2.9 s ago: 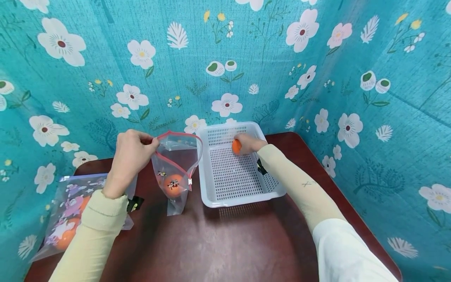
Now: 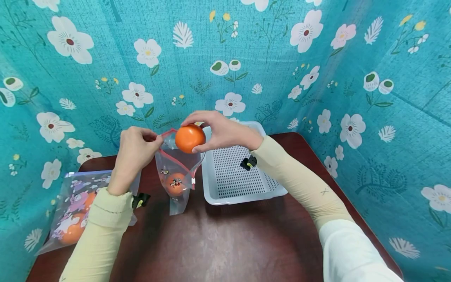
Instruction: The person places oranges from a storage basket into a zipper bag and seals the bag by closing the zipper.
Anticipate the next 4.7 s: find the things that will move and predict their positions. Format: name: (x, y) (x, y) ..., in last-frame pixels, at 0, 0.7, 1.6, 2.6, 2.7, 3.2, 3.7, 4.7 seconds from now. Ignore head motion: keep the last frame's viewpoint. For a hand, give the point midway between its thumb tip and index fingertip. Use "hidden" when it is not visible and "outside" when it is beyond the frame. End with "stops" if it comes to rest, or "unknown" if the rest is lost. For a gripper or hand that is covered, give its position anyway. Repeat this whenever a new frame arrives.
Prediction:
orange: (190, 139) (186, 149) (187, 153) (169, 174) (169, 175) (170, 178) (166, 179) (165, 180)
orange: (175, 184) (175, 184) (176, 185) (175, 192) (178, 193) (179, 194) (179, 193) (182, 188)
left hand: (164, 139) (164, 139) (165, 139) (166, 141) (166, 141) (163, 142) (159, 143) (146, 142)
right hand: (190, 140) (185, 150) (185, 154) (188, 152) (189, 153) (195, 161) (198, 182) (189, 151)

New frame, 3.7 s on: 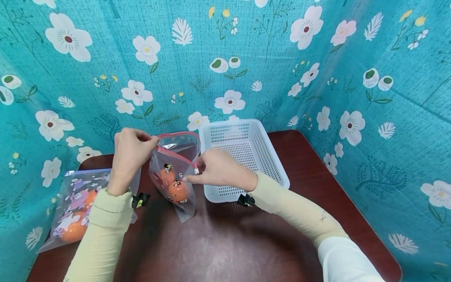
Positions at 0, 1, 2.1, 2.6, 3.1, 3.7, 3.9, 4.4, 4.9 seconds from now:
orange: (166, 177) (165, 178) (165, 182) (165, 181) (166, 183) (165, 186) stops
orange: (179, 191) (183, 186) stops
left hand: (159, 141) (145, 139) (189, 146) (190, 143) (184, 142) (173, 145) (170, 145) (163, 145) (159, 144)
right hand: (198, 179) (189, 149) (190, 144) (192, 142) (191, 141) (194, 142) (196, 142) (197, 140) (199, 139)

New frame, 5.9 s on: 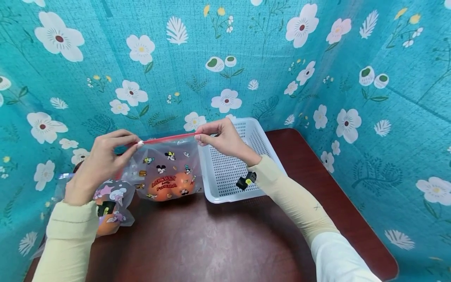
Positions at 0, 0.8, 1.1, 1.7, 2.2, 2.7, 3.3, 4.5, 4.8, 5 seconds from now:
clear Mickey zipper bag with red seal: (168, 167) (172, 167) (169, 167) (164, 168) (168, 167) (161, 164) (156, 161) (172, 171) (169, 173) (168, 172)
orange: (161, 188) (170, 191) (166, 191) (154, 195) (166, 193) (151, 193) (147, 189) (172, 194) (165, 195) (163, 195)
orange: (183, 184) (192, 185) (190, 185) (179, 190) (189, 186) (177, 187) (174, 184) (193, 186) (187, 189) (186, 189)
left hand: (143, 147) (133, 168) (126, 166) (114, 154) (123, 161) (106, 143) (100, 133) (155, 156) (152, 152) (151, 151)
right hand: (199, 137) (202, 134) (204, 134) (206, 133) (206, 133) (209, 130) (209, 129) (205, 138) stops

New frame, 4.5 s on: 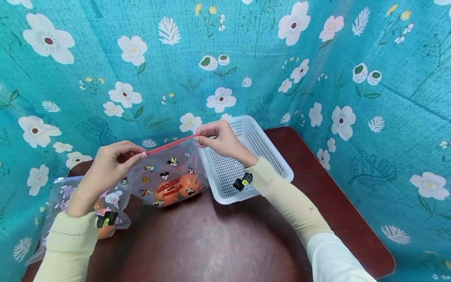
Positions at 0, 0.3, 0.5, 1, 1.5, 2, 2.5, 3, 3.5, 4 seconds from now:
clear Mickey zipper bag with red seal: (166, 172) (163, 174) (162, 174) (162, 173) (162, 172) (160, 172) (157, 177) (155, 195) (160, 186) hidden
orange: (166, 195) (160, 197) (157, 197) (159, 196) (158, 194) (155, 194) (151, 196) (146, 227) (151, 219) hidden
orange: (188, 186) (182, 190) (181, 190) (183, 190) (182, 189) (180, 190) (177, 192) (176, 221) (178, 212) hidden
left hand: (149, 157) (146, 153) (144, 153) (134, 154) (120, 155) (101, 159) (98, 161) (99, 162) (118, 156) unknown
right hand: (199, 138) (198, 140) (198, 141) (201, 140) (203, 141) (204, 141) (204, 145) (202, 151) (197, 143) unknown

